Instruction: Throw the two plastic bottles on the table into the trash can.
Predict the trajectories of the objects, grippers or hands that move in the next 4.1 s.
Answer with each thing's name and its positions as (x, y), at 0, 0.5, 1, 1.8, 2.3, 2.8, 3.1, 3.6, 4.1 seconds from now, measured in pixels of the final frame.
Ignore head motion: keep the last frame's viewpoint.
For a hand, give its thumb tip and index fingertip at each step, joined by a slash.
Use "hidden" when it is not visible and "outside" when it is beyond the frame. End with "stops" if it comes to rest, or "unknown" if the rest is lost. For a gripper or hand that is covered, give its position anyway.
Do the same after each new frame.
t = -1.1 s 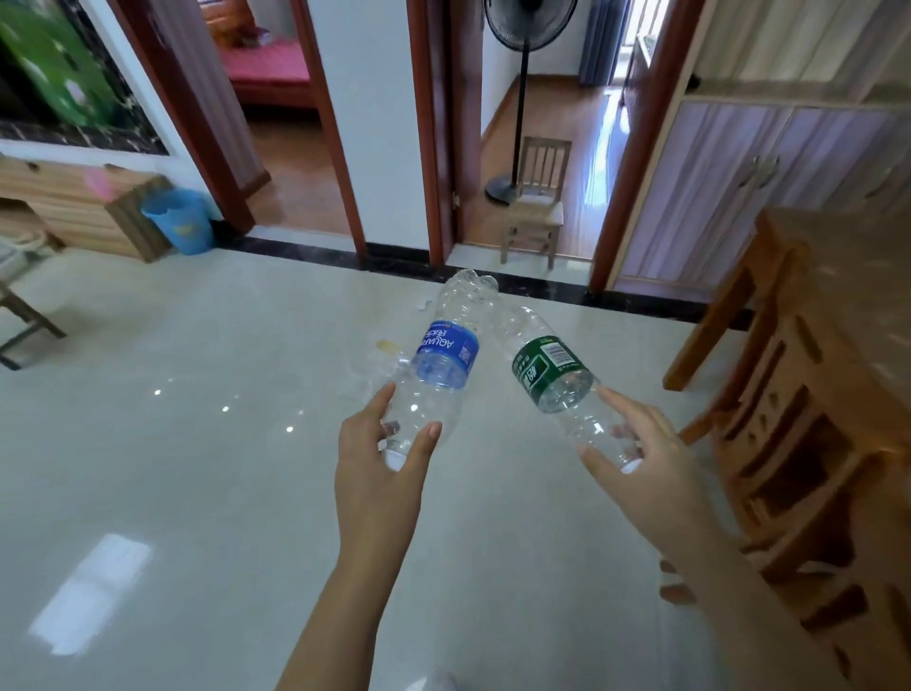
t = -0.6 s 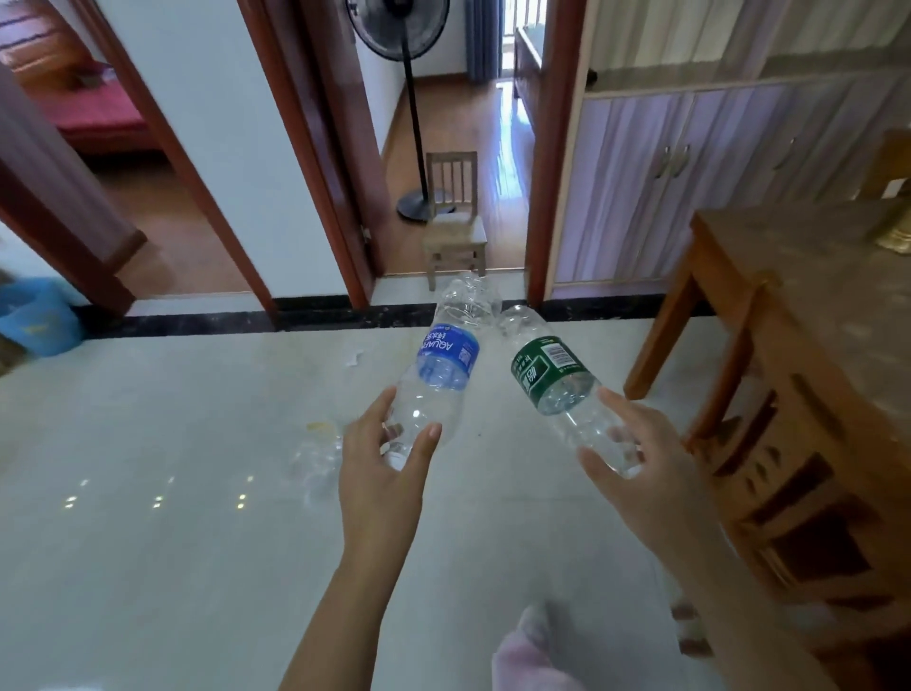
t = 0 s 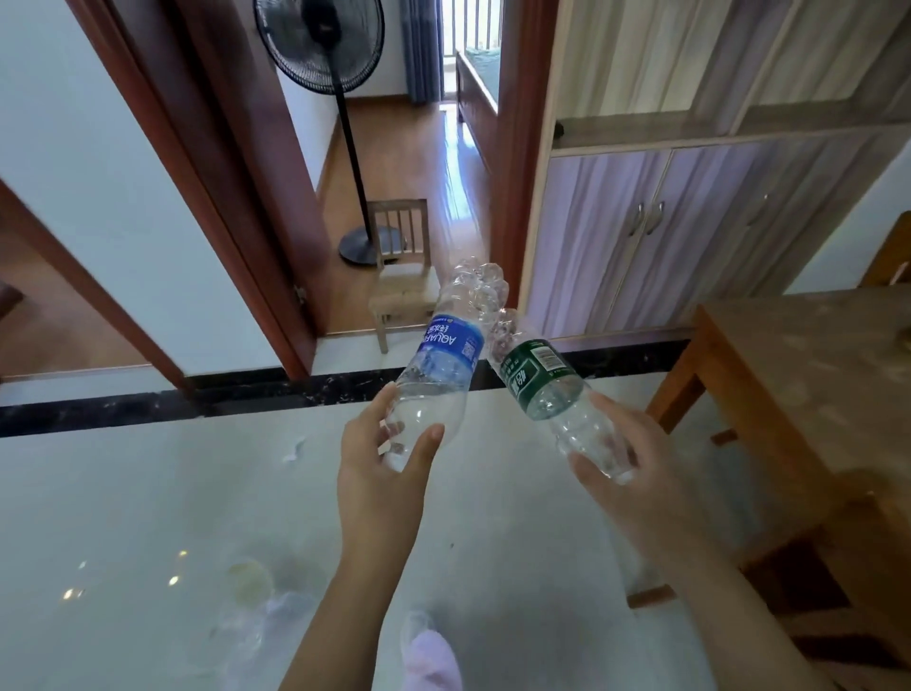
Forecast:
clear plastic bottle with blue label: (444, 362) (454, 205) (619, 110) (779, 69) (883, 69) outside outside outside outside
clear plastic bottle with green label: (551, 392) (517, 227) (658, 142) (801, 95) (897, 94) outside outside outside outside
left hand: (434, 423)/(394, 378) (442, 246)/(420, 215) (602, 146)/(596, 111) (754, 92)/(754, 74) (847, 86)/(854, 73) outside outside outside outside
right hand: (568, 447)/(587, 388) (524, 271)/(543, 233) (658, 181)/(677, 153) (786, 131)/(817, 111) (869, 133)/(910, 116) outside outside outside outside

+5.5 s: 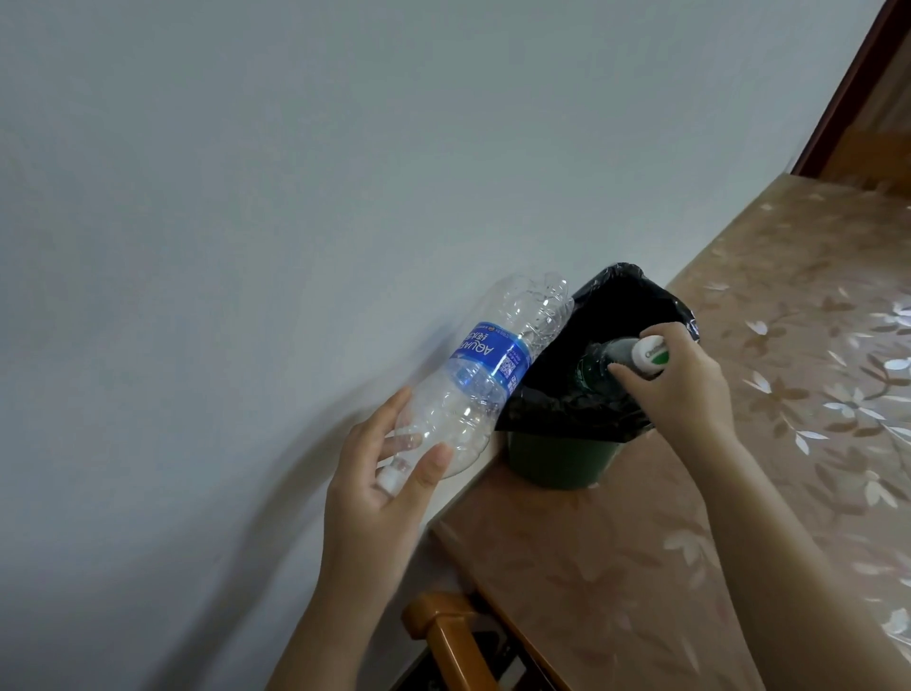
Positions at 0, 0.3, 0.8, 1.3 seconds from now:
clear plastic bottle with blue label: (480, 375) (482, 379) (540, 377) (621, 327)
clear plastic bottle with green label: (613, 363) (606, 373) (605, 388) (605, 388)
left hand: (452, 450)/(412, 389) (453, 456)/(413, 393) (517, 441)/(481, 385) (612, 373)/(576, 321)
right hand: (613, 363)/(642, 340) (589, 380)/(608, 362) (619, 437)/(631, 398) (659, 460)/(674, 423)

